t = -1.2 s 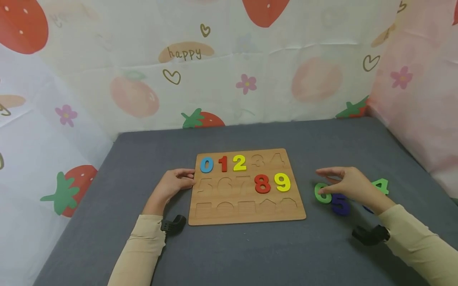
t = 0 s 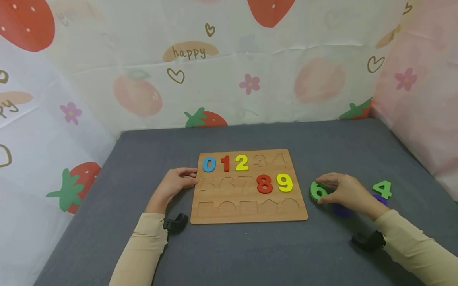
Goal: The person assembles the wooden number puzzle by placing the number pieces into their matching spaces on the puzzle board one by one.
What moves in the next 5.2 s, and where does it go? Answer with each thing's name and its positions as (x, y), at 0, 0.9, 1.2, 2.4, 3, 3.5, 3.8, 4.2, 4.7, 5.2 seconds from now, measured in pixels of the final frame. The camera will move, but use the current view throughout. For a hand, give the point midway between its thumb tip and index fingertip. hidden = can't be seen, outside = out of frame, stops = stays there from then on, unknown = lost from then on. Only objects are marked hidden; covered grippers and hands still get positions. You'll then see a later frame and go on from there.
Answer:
green number 6 piece: (318, 191) (253, 180) (243, 180) (227, 185) stops
right hand: (306, 188) (246, 177) (236, 178) (221, 183) (234, 176) (267, 176) (284, 176) (301, 179) (321, 189) (328, 193)

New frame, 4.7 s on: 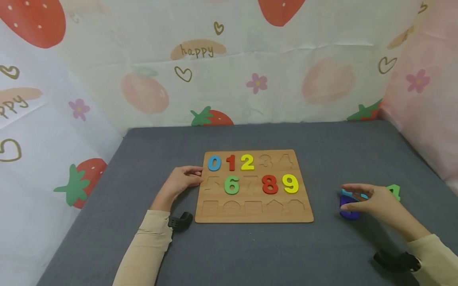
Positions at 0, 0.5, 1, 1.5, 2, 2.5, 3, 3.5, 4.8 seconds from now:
purple number 5 piece: (349, 208) (349, 208) (349, 208) (348, 208) (347, 210) (346, 210) (307, 189) (254, 185) (213, 184)
right hand: (328, 191) (335, 195) (336, 195) (333, 200) (333, 202) (331, 204) (295, 188) (247, 182) (208, 181)

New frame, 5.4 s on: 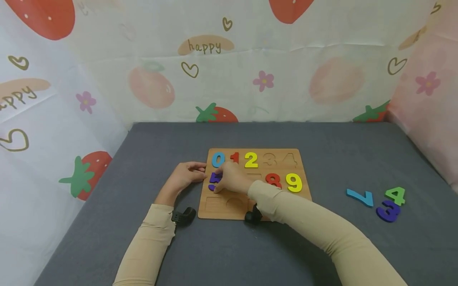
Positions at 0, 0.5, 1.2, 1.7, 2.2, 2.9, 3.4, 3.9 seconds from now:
light blue number 7 piece: (362, 198) (362, 198) (362, 198) (362, 198) (362, 198) (351, 191) (344, 189) (327, 182)
right hand: (211, 179) (225, 173) (286, 175) (322, 179) (349, 187) (338, 187) (328, 185) (310, 179)

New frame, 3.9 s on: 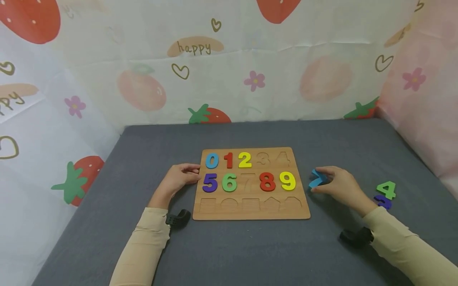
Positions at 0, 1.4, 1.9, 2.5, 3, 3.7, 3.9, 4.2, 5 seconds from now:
light blue number 7 piece: (319, 180) (248, 181) stops
right hand: (303, 177) (240, 179) (244, 172) (295, 163) (337, 163) (375, 173) (377, 175) (377, 177) (372, 180)

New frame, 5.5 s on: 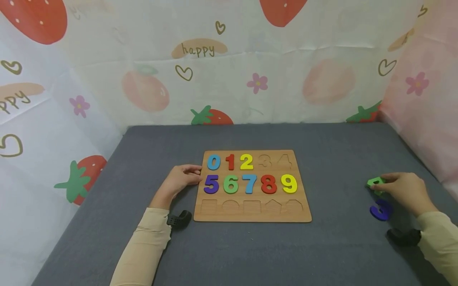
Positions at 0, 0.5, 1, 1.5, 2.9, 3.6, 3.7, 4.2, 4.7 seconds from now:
green number 4 piece: (376, 185) (329, 168) (293, 160) (284, 160) stops
right hand: (362, 178) (318, 165) (285, 157) (277, 157) (285, 154) (288, 156) (296, 158) (343, 180) (367, 194)

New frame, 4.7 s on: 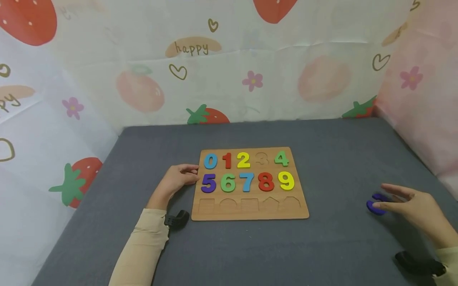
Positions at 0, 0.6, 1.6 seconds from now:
purple number 3 piece: (379, 203) (378, 203) (282, 155)
right hand: (364, 189) (361, 195) (272, 155)

